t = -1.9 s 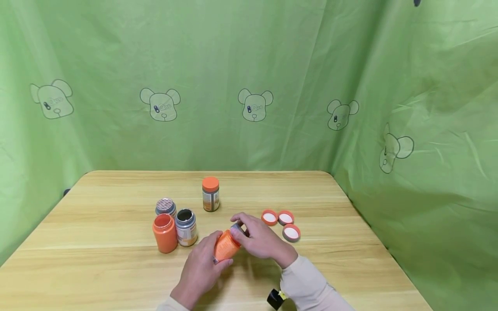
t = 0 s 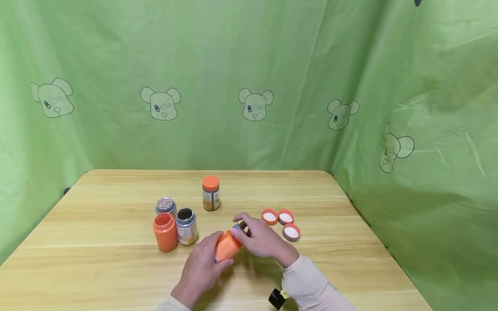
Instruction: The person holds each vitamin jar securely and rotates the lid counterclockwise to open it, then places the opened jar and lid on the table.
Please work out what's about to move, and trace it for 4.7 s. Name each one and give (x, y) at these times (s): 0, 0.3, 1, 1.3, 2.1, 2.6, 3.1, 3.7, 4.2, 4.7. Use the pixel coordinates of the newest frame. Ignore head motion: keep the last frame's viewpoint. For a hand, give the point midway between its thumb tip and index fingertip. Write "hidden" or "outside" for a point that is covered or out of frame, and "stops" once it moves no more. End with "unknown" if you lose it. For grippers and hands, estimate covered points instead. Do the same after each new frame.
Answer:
orange vitamin jar with foil seal: (226, 246) (227, 246) (220, 243) (220, 235) (223, 216) (222, 211) (217, 213) (211, 215) (212, 213) (208, 213)
gray jar lid: (239, 231) (241, 230) (254, 224) (263, 227) (266, 235) stops
gray labeled vitamin jar: (212, 199) (212, 199) (212, 199) (212, 199) (212, 199) (212, 199) (212, 199) (212, 199) (221, 200) (237, 216)
orange jar lid: (211, 182) (211, 182) (211, 182) (211, 182) (211, 182) (211, 182) (211, 182) (211, 182) (219, 185) (239, 201)
left hand: (240, 244) (240, 244) (235, 239) (233, 230) (238, 212) (233, 209) (227, 202) (225, 201) (229, 207) (229, 220)
right hand: (244, 224) (245, 223) (259, 223) (270, 227) (280, 241) (277, 238) (245, 193) (223, 187) (229, 186) (245, 198)

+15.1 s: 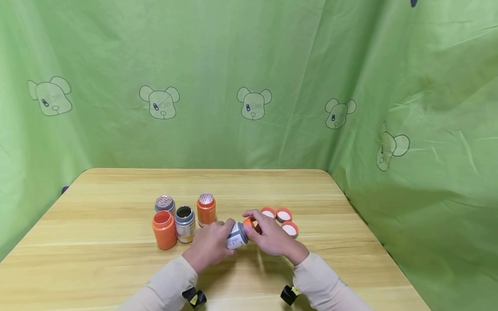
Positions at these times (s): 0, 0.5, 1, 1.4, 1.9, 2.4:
orange jar lid: (250, 227) (251, 227) (251, 226) (252, 225) (264, 210) (270, 202)
right hand: (254, 221) (255, 219) (255, 220) (257, 219) (269, 206) (279, 201)

